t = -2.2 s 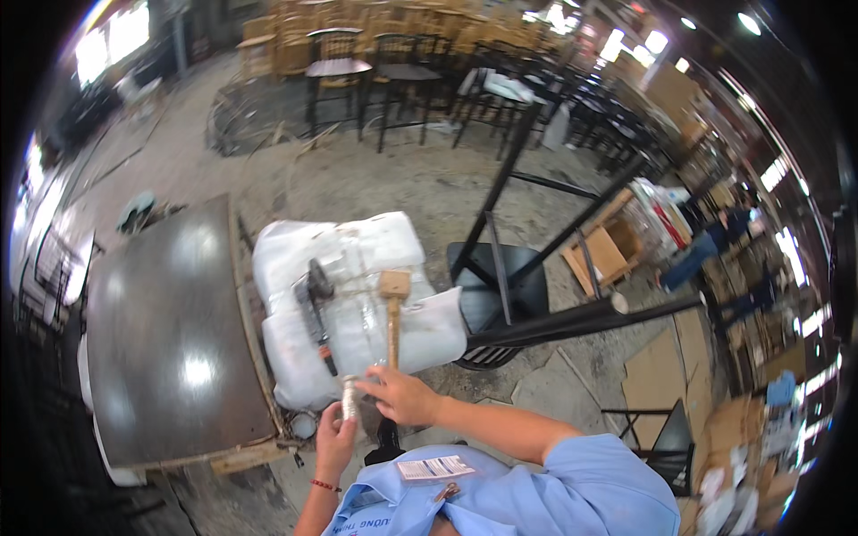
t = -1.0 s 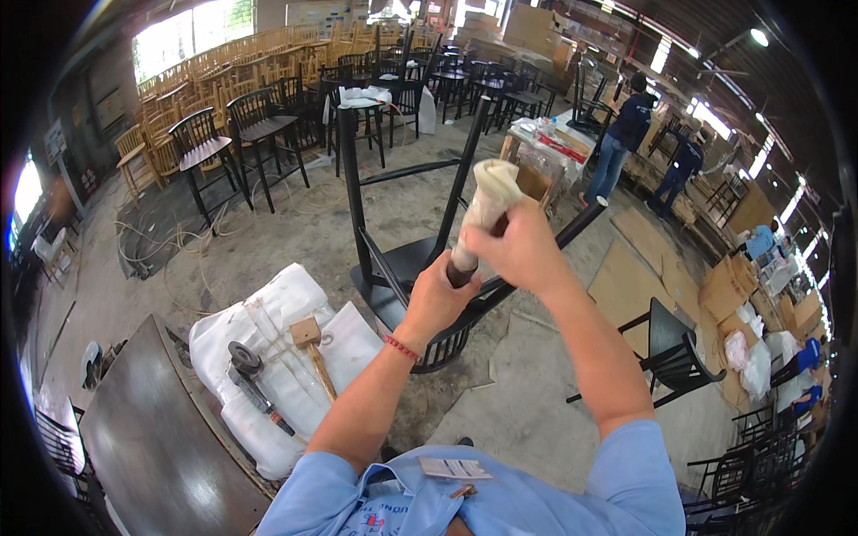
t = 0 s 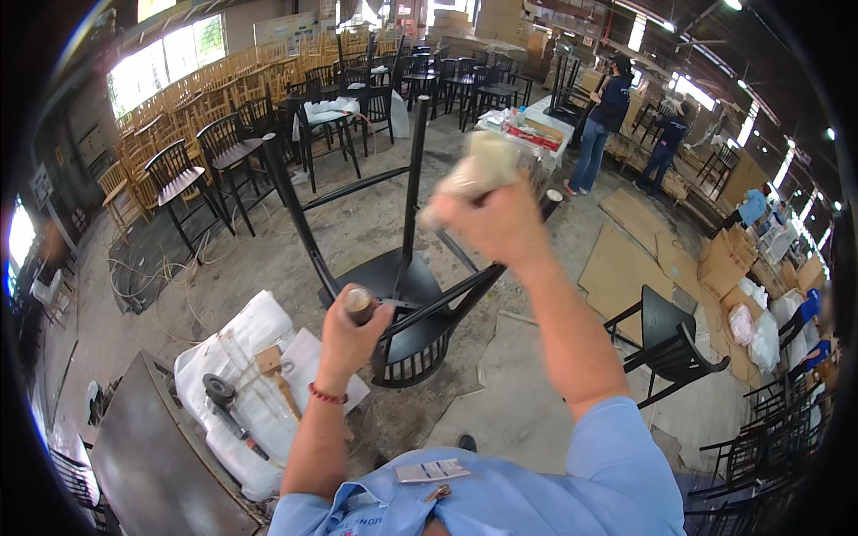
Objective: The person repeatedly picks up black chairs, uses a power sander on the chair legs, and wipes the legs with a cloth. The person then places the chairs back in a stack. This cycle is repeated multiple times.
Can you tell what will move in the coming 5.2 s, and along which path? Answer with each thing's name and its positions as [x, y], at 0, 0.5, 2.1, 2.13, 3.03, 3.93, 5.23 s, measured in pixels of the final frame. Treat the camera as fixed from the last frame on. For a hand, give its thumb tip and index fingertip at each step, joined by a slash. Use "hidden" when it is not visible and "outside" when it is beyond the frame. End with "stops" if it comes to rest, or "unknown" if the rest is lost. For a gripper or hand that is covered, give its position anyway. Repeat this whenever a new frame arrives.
rolled beige cloth: [475, 172] [566, 161] [439, 75] [438, 73] [317, 86] [259, 130] [274, 509]
left hand: [389, 306]/[374, 310] [366, 305]/[352, 306] [399, 342]/[382, 332] [398, 340]/[382, 331] [401, 337]/[387, 333] [326, 329]/[339, 310] [286, 512]/[280, 520]
right hand: [444, 201]/[455, 190] [555, 166]/[564, 157] [432, 84]/[445, 77] [430, 83]/[443, 75] [309, 101]/[316, 90] [260, 149]/[252, 134] [452, 290]/[450, 284]

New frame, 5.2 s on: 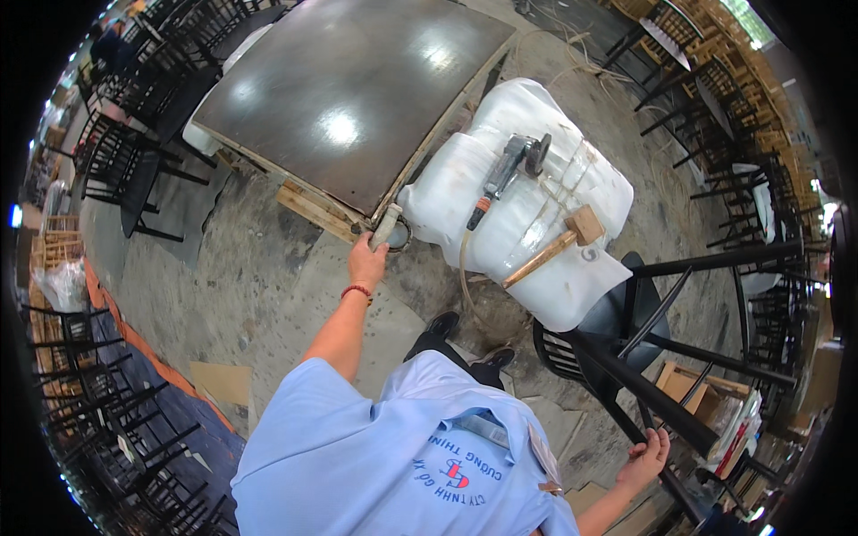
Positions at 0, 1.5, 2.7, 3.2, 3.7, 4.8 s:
left hand: [387, 242]/[371, 232] [401, 524]/[402, 518] [223, 504]/[227, 504] [135, 461]/[139, 461] [65, 420]/[64, 423] unknown
right hand: [657, 436]/[660, 429] [299, 498]/[300, 490] [168, 427]/[171, 424] [149, 409]/[154, 407] [142, 379]/[146, 379] [140, 400]/[145, 401]

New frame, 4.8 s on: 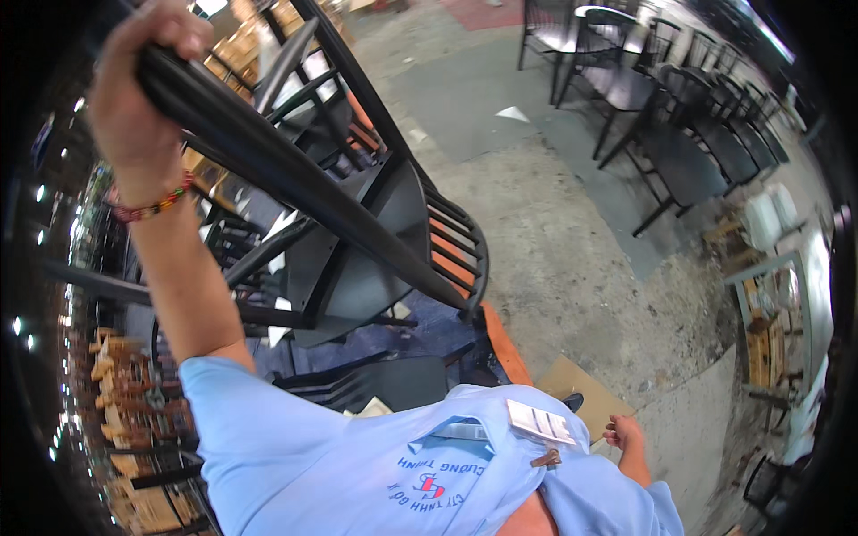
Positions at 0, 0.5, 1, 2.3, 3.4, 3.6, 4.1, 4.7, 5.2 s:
black spindle-back chair: [351, 248] [730, 335] [769, 444] hidden hidden hidden hidden hidden hidden
right hand: [611, 415]/[609, 417] [648, 378]/[632, 377] [739, 418]/[732, 403] unknown

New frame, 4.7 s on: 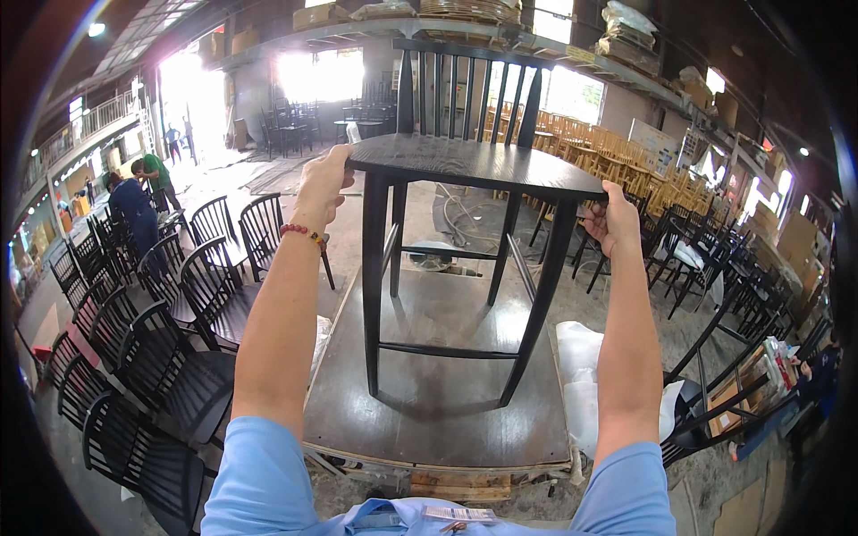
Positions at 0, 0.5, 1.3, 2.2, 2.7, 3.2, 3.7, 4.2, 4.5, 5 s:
black spindle-back chair: [700, 402] [700, 402] [700, 402] [700, 402] [753, 403] [724, 417] [760, 491] hidden hidden hidden
black spindle-back chair: [469, 181] [456, 196] [450, 206] [683, 345] stops
left hand: [352, 143]/[349, 161] [345, 150]/[347, 167] [371, 183]/[365, 177] [714, 490]/[710, 491] [750, 432]/[747, 424] [790, 363]/[789, 360] [810, 393]/[808, 397] [744, 496]/[740, 499] [724, 487]/[719, 487] [715, 528]/[710, 525]
right hand: [606, 179]/[595, 196] [593, 177]/[589, 192] [648, 397]/[643, 403] outside outside outside unknown

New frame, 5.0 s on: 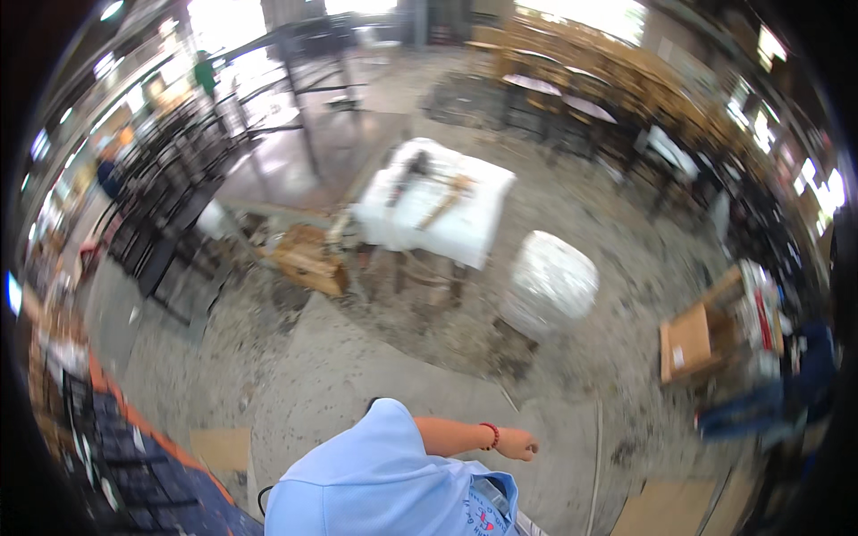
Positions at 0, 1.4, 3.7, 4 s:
black spindle-back chair: [288, 74] [263, 53] [296, 124] hidden
left hand: [526, 457]/[529, 450] [211, 324]/[215, 330] [173, 197]/[178, 171] [206, 124]/[215, 118]
right hand: outside [302, 14]/[321, 15] unknown

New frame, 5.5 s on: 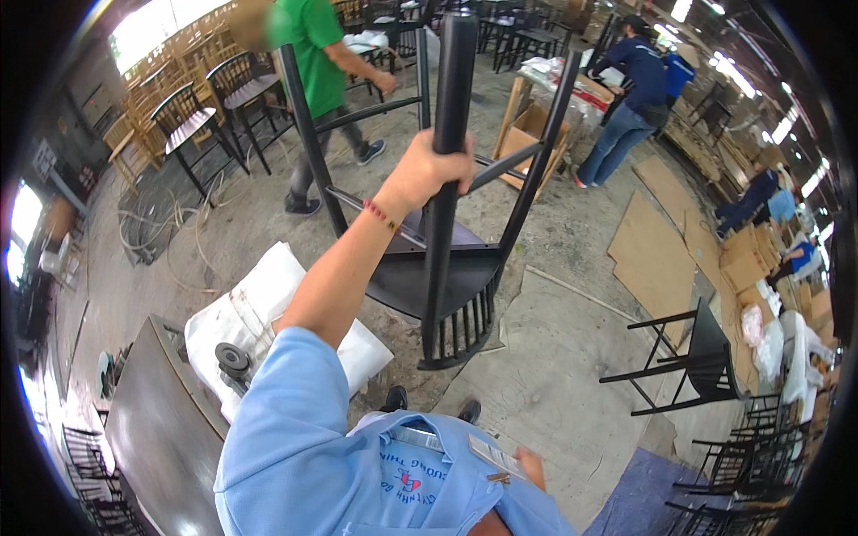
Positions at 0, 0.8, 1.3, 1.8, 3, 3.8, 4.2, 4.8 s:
black spindle-back chair: [429, 257] [410, 239] [410, 239] [410, 239] [410, 239] [379, 270] [382, 271] [375, 276]
power disc sander: hidden [241, 402] [234, 401] [226, 423] [656, 306] [461, 342] [493, 322] [439, 347]
left hand: [475, 172]/[471, 158] [383, 337]/[362, 321] [277, 398]/[274, 400] [268, 400]/[266, 406] [475, 338]/[445, 327] [475, 278]/[444, 268] [471, 277]/[444, 266] [477, 285]/[451, 275]
right hand: [518, 443]/[517, 444] [534, 286]/[532, 293] [392, 364]/[395, 364] [432, 372]/[430, 369] [648, 274]/[630, 269] [543, 302]/[522, 231] [561, 291]/[543, 221] [537, 303]/[520, 234]

